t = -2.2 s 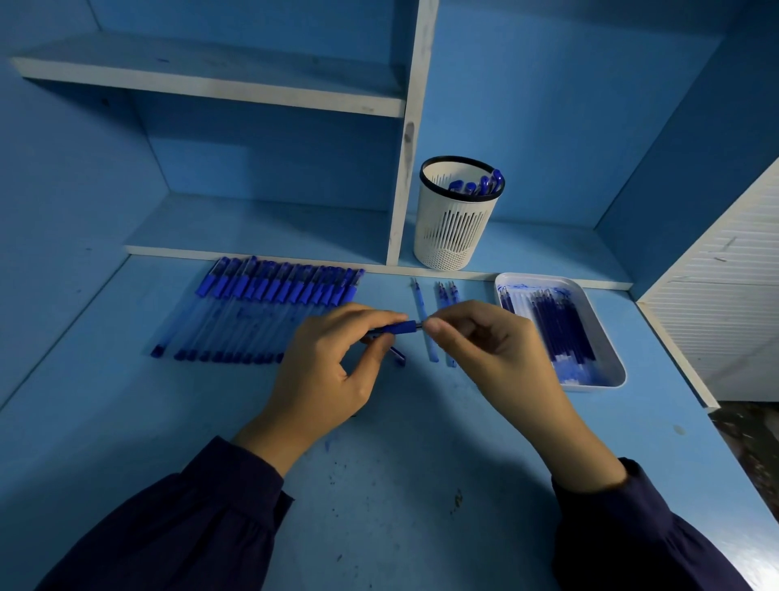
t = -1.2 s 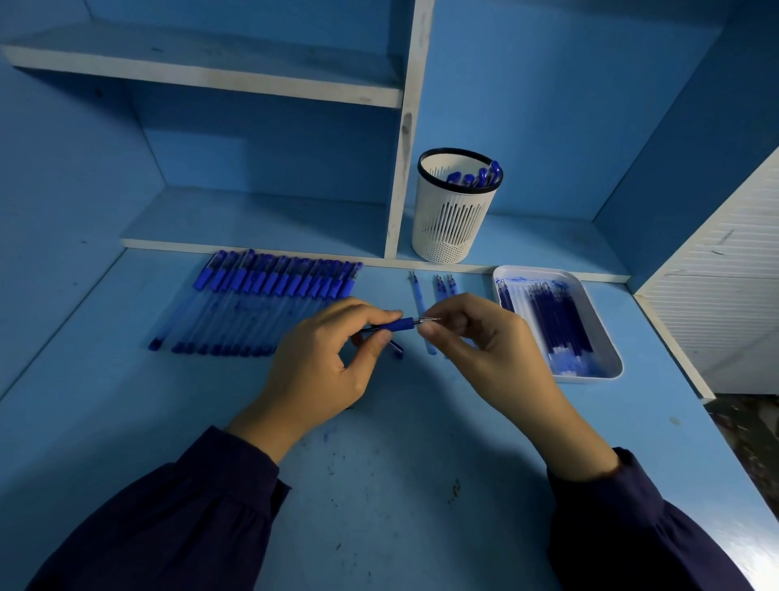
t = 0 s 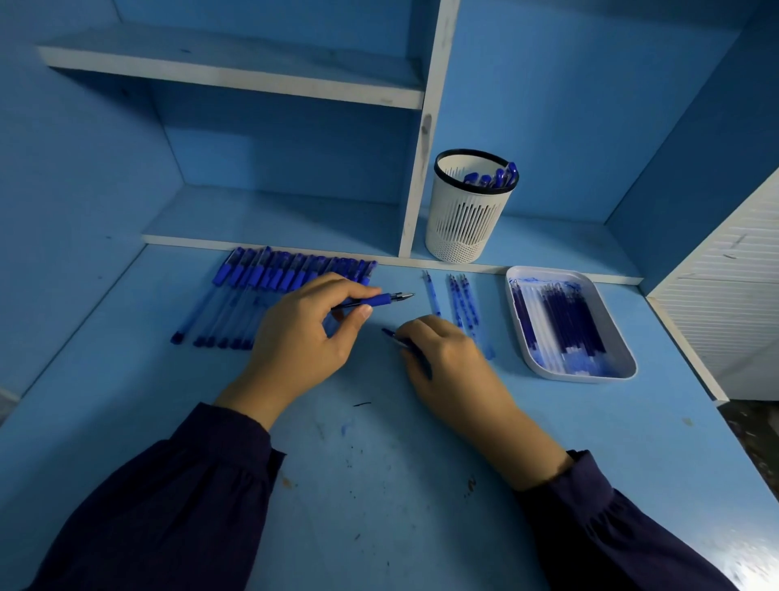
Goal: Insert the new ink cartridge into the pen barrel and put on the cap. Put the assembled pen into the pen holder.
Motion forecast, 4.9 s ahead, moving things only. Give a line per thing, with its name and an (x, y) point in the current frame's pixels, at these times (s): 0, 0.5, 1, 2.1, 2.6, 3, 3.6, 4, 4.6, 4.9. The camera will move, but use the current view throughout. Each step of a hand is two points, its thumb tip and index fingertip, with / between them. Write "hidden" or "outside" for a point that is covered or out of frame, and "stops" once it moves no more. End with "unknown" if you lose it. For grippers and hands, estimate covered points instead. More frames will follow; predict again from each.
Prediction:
blue gel pen: (365, 302) (373, 315) (386, 330) (415, 302) (559, 107) (490, 176) hidden hidden hidden hidden
blue pen cap: (399, 339) (437, 321) (420, 334) (465, 288) (613, 79) hidden hidden hidden hidden hidden
blue gel pen: (364, 279) (364, 279) (364, 279) (364, 279) (364, 279) (364, 279) (364, 279) (356, 309) (393, 310) (393, 302)
blue pen cap: (370, 268) (370, 268) (370, 268) (370, 268) (370, 268) (370, 268) (370, 268) (378, 272) (382, 278) (376, 251)
silver pen tip cone: (402, 296) (411, 314) (419, 331) hidden hidden hidden hidden hidden hidden hidden
left hand: (366, 304)/(376, 291) (375, 318)/(385, 307) (385, 330)/(398, 315) (384, 301)/(394, 274) (340, 306)/(345, 275) (341, 308)/(348, 277) (312, 293)/(320, 263) (317, 299)/(319, 264) (319, 299)/(323, 265) (362, 285)/(362, 249)
right hand: (405, 346)/(398, 337) (456, 315)/(442, 308) (435, 327)/(424, 322) (468, 292)/(472, 274) (614, 84)/(625, 69) (514, 160)/(509, 156) (351, 300)/(356, 280) (357, 312)/(357, 300) (401, 322)/(388, 307) (398, 312)/(397, 295)

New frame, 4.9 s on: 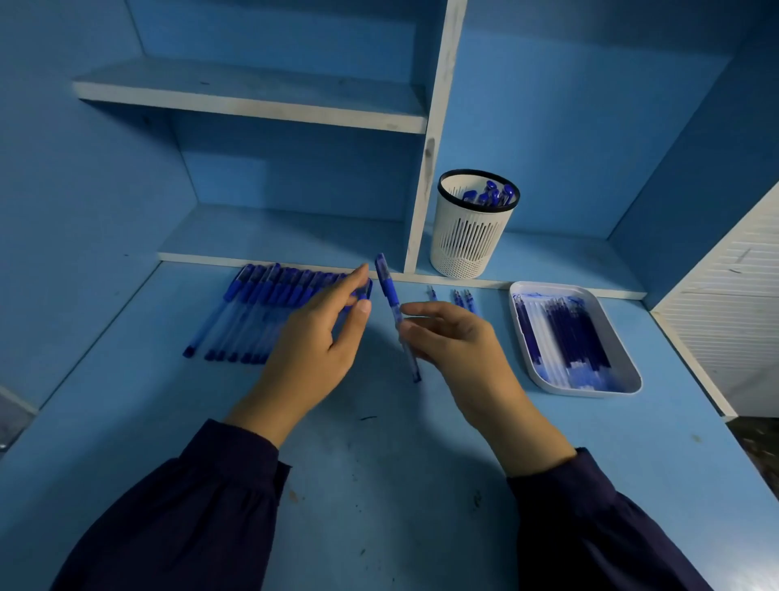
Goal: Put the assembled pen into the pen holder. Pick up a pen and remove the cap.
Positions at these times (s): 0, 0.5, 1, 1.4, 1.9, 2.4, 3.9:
blue gel pen: (398, 317) (391, 326) (432, 347) (433, 352) (414, 329) (391, 316) (405, 342)
blue pen cap: (382, 268) (394, 266) (450, 331) (455, 331) (457, 308) (401, 353) (410, 363)
silver pen tip cone: hidden hidden hidden hidden (436, 306) (420, 301) (435, 338)
left hand: (368, 301)/(368, 266) (388, 309)/(383, 276) (433, 353)/(444, 332) (424, 359)/(445, 324) (418, 337)/(422, 314) (400, 321)/(403, 298) (410, 339)/(418, 323)
right hand: (403, 327)/(402, 310) (450, 315)/(438, 314) (459, 321)/(454, 317) (465, 321)/(456, 316) (466, 320)/(467, 307) (411, 350)/(425, 359) (439, 340)/(438, 334)

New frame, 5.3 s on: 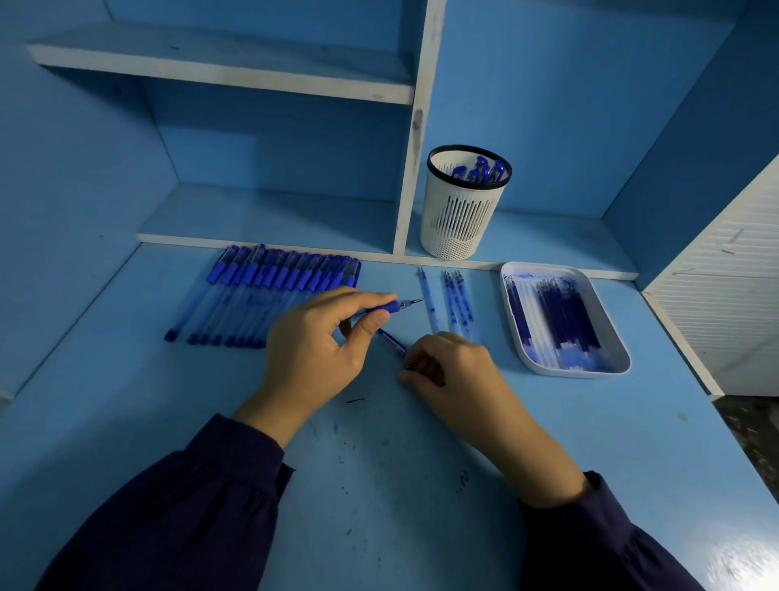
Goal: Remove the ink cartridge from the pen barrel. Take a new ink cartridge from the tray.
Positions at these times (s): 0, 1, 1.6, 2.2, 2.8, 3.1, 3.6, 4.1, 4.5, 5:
blue gel pen: (377, 311) (388, 311) (393, 318) (383, 298) (406, 307) stops
nearly empty ink cartridge: (413, 302) (451, 288) (510, 281) (438, 308) (445, 308) stops
full blue ink cartridge: hidden hidden hidden hidden hidden hidden hidden (527, 316) (533, 299) (491, 282)
left hand: (382, 307)/(388, 291) (394, 313)/(397, 295) (401, 320)/(408, 303) (384, 305)/(392, 281) (404, 311)/(415, 291) (407, 313)/(419, 294) (406, 320)/(419, 300) (405, 323)/(418, 301) (405, 323)/(418, 300) (403, 318)/(415, 295)
right hand: (403, 374)/(405, 365) (480, 292)/(490, 267) (528, 274)/(537, 260) (451, 288)/(437, 280) (540, 291)/(518, 285) (536, 326)/(520, 317) (547, 329)/(531, 319) (543, 329)/(531, 321) (555, 315)/(530, 305) (479, 288)/(490, 278)

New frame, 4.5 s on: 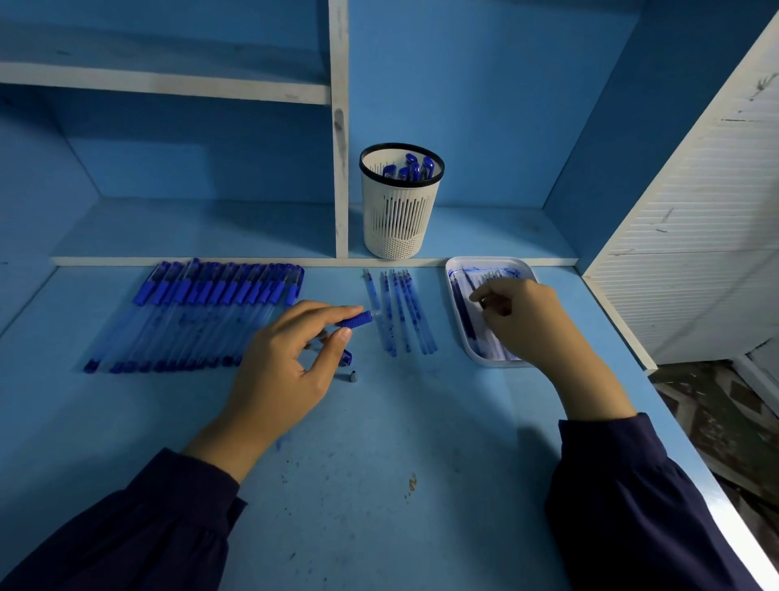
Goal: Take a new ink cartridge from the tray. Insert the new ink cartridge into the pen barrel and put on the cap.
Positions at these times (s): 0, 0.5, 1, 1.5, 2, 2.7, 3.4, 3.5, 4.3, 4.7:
blue gel pen: (348, 323) (346, 318) (345, 321) (342, 320) (340, 320) (328, 316) (335, 325) (335, 326) (342, 332) (341, 329)
silver pen tip cone: (349, 377) (349, 377) (349, 377) (349, 377) (349, 377) (349, 377) (392, 302) (389, 304) (377, 321) (371, 319)
full blue ink cartridge: (476, 292) (426, 281) (420, 287) (415, 283) (376, 303) (364, 300) (370, 311) (372, 312) hidden hidden
left hand: (344, 329)/(356, 305) (339, 325)/(350, 300) (340, 327)/(352, 301) (337, 325)/(348, 299) (335, 325)/(345, 300) (324, 321)/(337, 297) (332, 329)/(346, 306) stops
right hand: (498, 307)/(474, 298) (416, 287)/(425, 276) (418, 286)/(426, 280) (412, 288)/(399, 282) (387, 298)/(402, 283) (366, 355)/(366, 354) (400, 311)/(392, 300) (399, 313)/(387, 302) (381, 324)/(381, 323) (378, 324)/(382, 320)

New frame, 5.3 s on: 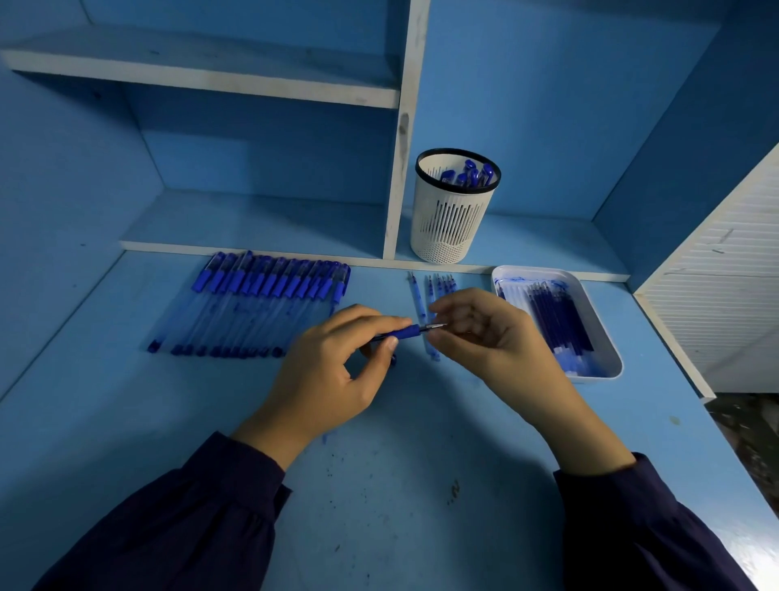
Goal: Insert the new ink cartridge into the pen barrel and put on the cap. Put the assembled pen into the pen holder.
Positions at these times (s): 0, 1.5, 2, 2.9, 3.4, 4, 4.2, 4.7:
blue gel pen: (394, 334) (358, 310) (374, 329) (400, 312) (579, 109) (482, 176) (489, 176) (489, 176)
blue pen cap: (393, 358) (404, 332) (411, 326) (438, 303) (672, 81) (519, 157) (494, 170) (494, 170)
silver pen tip cone: (432, 327) (393, 301) (411, 324) hidden hidden hidden hidden hidden
blue gel pen: (336, 302) (336, 302) (336, 302) (336, 302) (336, 302) (336, 302) (336, 302) (312, 313)
left hand: (388, 338)/(405, 317) (355, 314)/(367, 300) (375, 331)/(388, 314) (391, 316)/(402, 291) (305, 294)/(310, 271) (309, 305)/(315, 273) (309, 306)/(315, 274) (301, 303)/(305, 270)
right hand: (432, 333)/(431, 319) (425, 326)/(410, 319) (429, 319)/(415, 313) (441, 308)/(445, 292) (668, 98)/(706, 66) (505, 163)/(499, 156) (481, 213)/(482, 200) (323, 320)/(327, 299)

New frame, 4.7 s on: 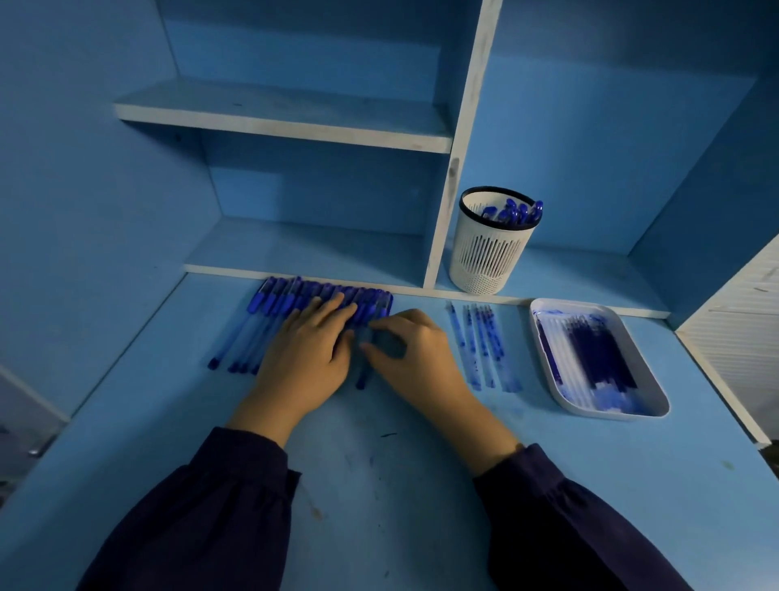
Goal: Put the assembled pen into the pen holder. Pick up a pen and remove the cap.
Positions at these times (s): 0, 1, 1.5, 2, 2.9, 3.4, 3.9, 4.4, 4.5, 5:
blue gel pen: (374, 340) (422, 344) (402, 340) (440, 361) (443, 364) (440, 362) (414, 329) (422, 357) (426, 361) (429, 362)
blue pen cap: (387, 302) (405, 286) (410, 281) (459, 339) (464, 340) (474, 323) (425, 367) (426, 379) stops
left hand: (347, 328)/(351, 297) (395, 319)/(398, 292) (400, 321)/(398, 296) (434, 359)/(445, 342) (437, 360)/(453, 340) (441, 356)/(455, 325) (417, 331)/(413, 316) (438, 358)/(437, 348) (435, 361)/(435, 354) (430, 355)/(434, 350)
right hand: (368, 345)/(372, 325) (429, 362)/(426, 343) (432, 354)/(426, 336) (467, 334)/(468, 323) (465, 336)/(472, 332) (490, 315)/(490, 305) (430, 373)/(431, 364) (464, 333)/(451, 338) (453, 344)/(450, 352) (451, 354)/(453, 353)

